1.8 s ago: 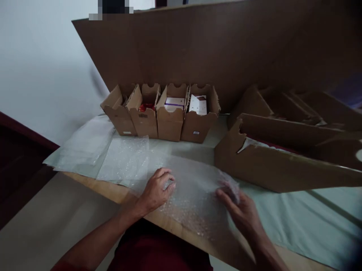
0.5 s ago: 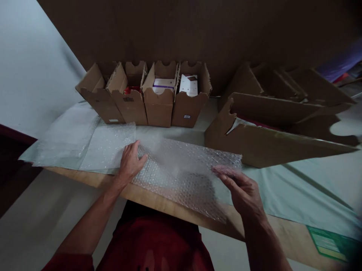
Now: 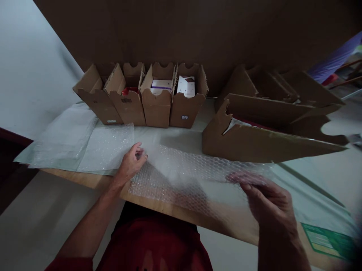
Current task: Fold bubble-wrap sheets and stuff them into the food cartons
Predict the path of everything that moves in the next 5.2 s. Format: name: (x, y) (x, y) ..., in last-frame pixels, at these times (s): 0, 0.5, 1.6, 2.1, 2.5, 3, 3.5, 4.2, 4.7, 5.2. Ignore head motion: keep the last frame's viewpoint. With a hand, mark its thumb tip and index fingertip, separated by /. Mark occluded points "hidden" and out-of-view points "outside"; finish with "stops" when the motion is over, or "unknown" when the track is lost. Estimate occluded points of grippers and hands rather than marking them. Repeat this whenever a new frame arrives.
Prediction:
bubble-wrap sheet: (187, 178) (187, 172) (185, 168) (190, 158) (177, 186) (177, 174) (179, 173) (185, 174) (186, 184) (183, 177)
left hand: (146, 155)/(141, 144) (147, 152)/(147, 148) (135, 153)/(138, 154) (128, 140)/(130, 141) (132, 170)/(132, 173) (133, 169)/(132, 172) (136, 167)/(135, 168) (139, 157)/(140, 159) (169, 135)/(170, 137) (162, 207)/(184, 199)
right hand: (242, 184)/(240, 183) (238, 175)/(236, 175) (244, 176)/(241, 176) (263, 175)/(263, 167) (229, 196)/(220, 193) (225, 189)/(222, 193) (220, 179)/(225, 176) (233, 186)/(237, 170) (203, 234)/(195, 219) unknown

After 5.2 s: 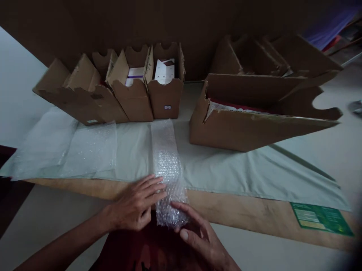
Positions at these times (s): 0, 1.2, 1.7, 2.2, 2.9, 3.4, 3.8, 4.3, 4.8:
bubble-wrap sheet: (168, 172) (164, 156) (161, 159) (164, 166) (167, 156) (165, 165) (174, 177) hidden (241, 75)
left hand: (148, 203)/(169, 194) (153, 180)/(163, 175) unknown

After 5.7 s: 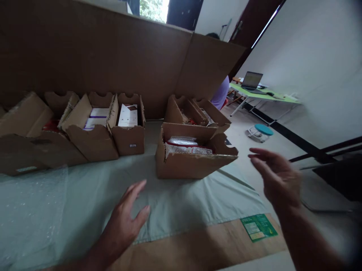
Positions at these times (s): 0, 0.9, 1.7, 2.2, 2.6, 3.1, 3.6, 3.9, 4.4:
cardboard carton with red-and-white food packets: (191, 153) (148, 170) (180, 189) (166, 179) (162, 170) (162, 154) (165, 131) (162, 128) (162, 128)
left hand: (146, 202)/(147, 182) (121, 198)/(114, 181) unknown

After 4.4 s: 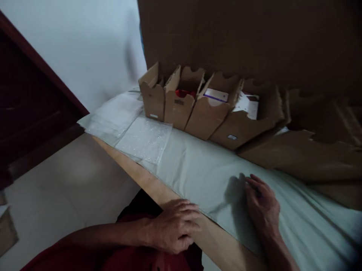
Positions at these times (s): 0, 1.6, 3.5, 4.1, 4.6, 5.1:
bubble-wrap sheet: (145, 139) (145, 138) (209, 174) (234, 186) (329, 257) (299, 236)
bubble-wrap sheet: (115, 115) hidden hidden (151, 140) (202, 177) (192, 170)
right hand: (245, 184)/(242, 178) (159, 159)/(155, 157) (224, 174)/(222, 172) (253, 191)/(251, 186) outside/(361, 261) (320, 242)/(314, 234)

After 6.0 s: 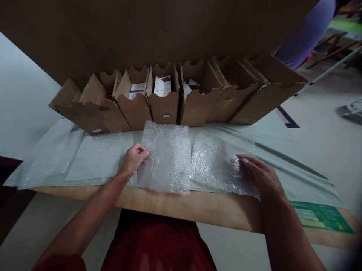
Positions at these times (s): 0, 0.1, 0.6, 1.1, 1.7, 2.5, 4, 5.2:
bubble-wrap sheet: (223, 162) (223, 161) (243, 157) (166, 147) (163, 160) stops
bubble-wrap sheet: (165, 158) (164, 159) (162, 160) (157, 166) (161, 162) stops
left hand: (149, 151)/(143, 150) (148, 153)/(144, 152) (147, 157)/(146, 156) (134, 142)/(144, 154) (142, 151)/(141, 157) (143, 154)/(142, 157) (147, 156)/(149, 150) (159, 160)/(162, 151)
right hand: (237, 158)/(236, 156) (237, 158)/(237, 156) (239, 158)/(238, 153) (185, 141)/(186, 138) (177, 152)/(181, 157) (185, 156)/(188, 162) (182, 156)/(180, 149) (182, 155)/(182, 155)

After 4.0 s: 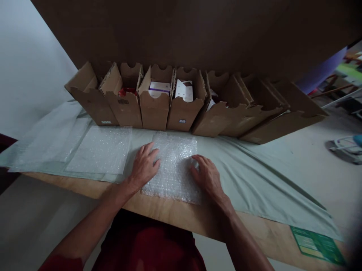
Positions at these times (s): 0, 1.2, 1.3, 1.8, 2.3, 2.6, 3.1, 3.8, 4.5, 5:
left hand: (157, 159)/(159, 153) (168, 165)/(171, 156) (168, 165)/(171, 155) (171, 167)/(172, 155) (171, 167)/(172, 154) (171, 166)/(172, 154) (170, 167)/(172, 155) stops
right hand: (193, 164)/(190, 157) (191, 164)/(191, 164) (191, 164)/(191, 164) (190, 166)/(190, 163) (192, 179)/(186, 172) (185, 186)/(180, 178) (183, 184)/(179, 178) (176, 188)/(175, 180) (176, 188)/(173, 182) (179, 185)/(174, 182)

